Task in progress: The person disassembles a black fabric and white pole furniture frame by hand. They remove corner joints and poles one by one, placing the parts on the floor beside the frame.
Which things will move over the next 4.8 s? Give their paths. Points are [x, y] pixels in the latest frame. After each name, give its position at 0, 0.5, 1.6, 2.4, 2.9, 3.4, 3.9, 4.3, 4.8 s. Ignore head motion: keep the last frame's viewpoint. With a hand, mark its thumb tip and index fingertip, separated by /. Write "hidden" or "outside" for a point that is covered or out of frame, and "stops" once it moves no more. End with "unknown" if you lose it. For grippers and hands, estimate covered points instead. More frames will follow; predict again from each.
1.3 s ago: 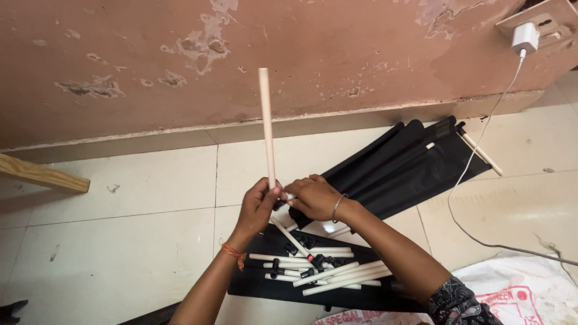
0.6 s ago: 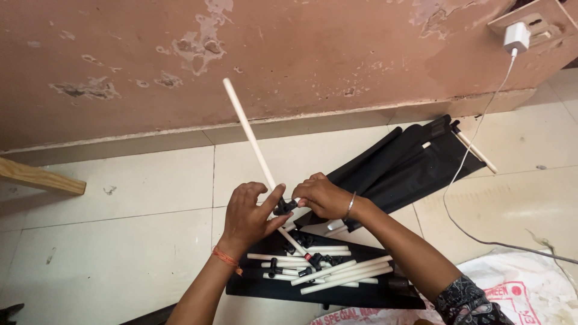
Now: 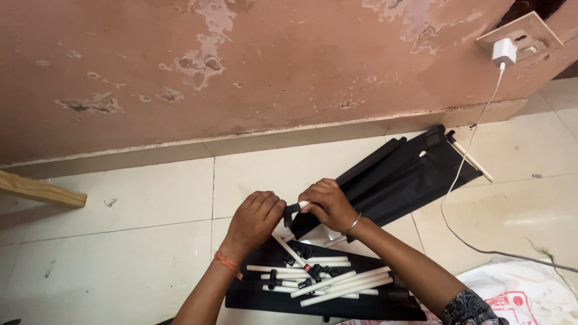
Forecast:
short white pole: [256, 163] [262, 174] [324, 174] [338, 170] [325, 166] [345, 165] [314, 250] [328, 266] [331, 259]
black corner joint: [290, 212] [280, 213] [277, 206] [277, 208] [277, 204] [276, 212] [274, 233] [273, 245] hidden
folded black fabric panel with poles: [359, 177] [358, 178] [365, 161] stops
left hand: [279, 211]/[282, 201] [274, 213]/[275, 205] [289, 210]/[278, 205] [290, 207]/[280, 204] [287, 203]/[274, 202] [290, 208]/[289, 214] [268, 255]/[276, 243] [263, 264]/[275, 245] [276, 246]/[282, 239]
right hand: [302, 208]/[302, 202] [295, 201]/[295, 192] [346, 148]/[334, 160] [353, 143]/[351, 166] [333, 152]/[323, 160] [342, 150]/[341, 167] [317, 258]/[317, 253] [329, 269]/[328, 263] [378, 231]/[368, 217]

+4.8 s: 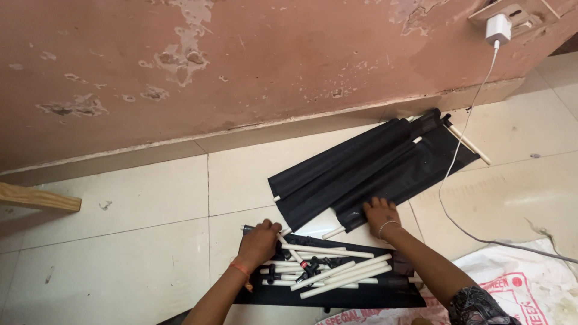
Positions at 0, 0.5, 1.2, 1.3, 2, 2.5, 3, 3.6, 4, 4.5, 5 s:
folded black fabric panel with poles: [339, 165] [337, 166] [319, 156] [352, 147] stops
black fabric panel with poles: [404, 172] [403, 174] [368, 185] [365, 185] [349, 183] [314, 194] [302, 169] [280, 179] [252, 178] [243, 177] [249, 174]
short white pole: [470, 144] [470, 144] [447, 160] [445, 162] [444, 167] [427, 187] [425, 204] [423, 221] [368, 182] [360, 182] [354, 199]
black corner joint: [446, 120] [446, 120] [421, 137] [420, 139] [422, 140] [413, 158] [405, 171] [398, 184] hidden hidden hidden
left hand: [273, 240]/[278, 232] [294, 230]/[294, 221] [255, 193]/[256, 187] [261, 200]/[262, 197] [268, 207]/[273, 187] [245, 185]/[252, 176] [211, 167]/[211, 159] [197, 170]/[190, 169] [223, 174]/[207, 168] [268, 192]/[267, 177] [297, 207]/[299, 193]
right hand: [376, 220]/[366, 206] [383, 216]/[371, 205] [337, 226]/[337, 214] [331, 226]/[333, 215] [322, 222]/[324, 211] [369, 171]/[371, 173] [373, 195]/[381, 181] [365, 191]/[376, 177] [341, 202]/[348, 185] [322, 204]/[332, 186] [315, 214]/[322, 187]

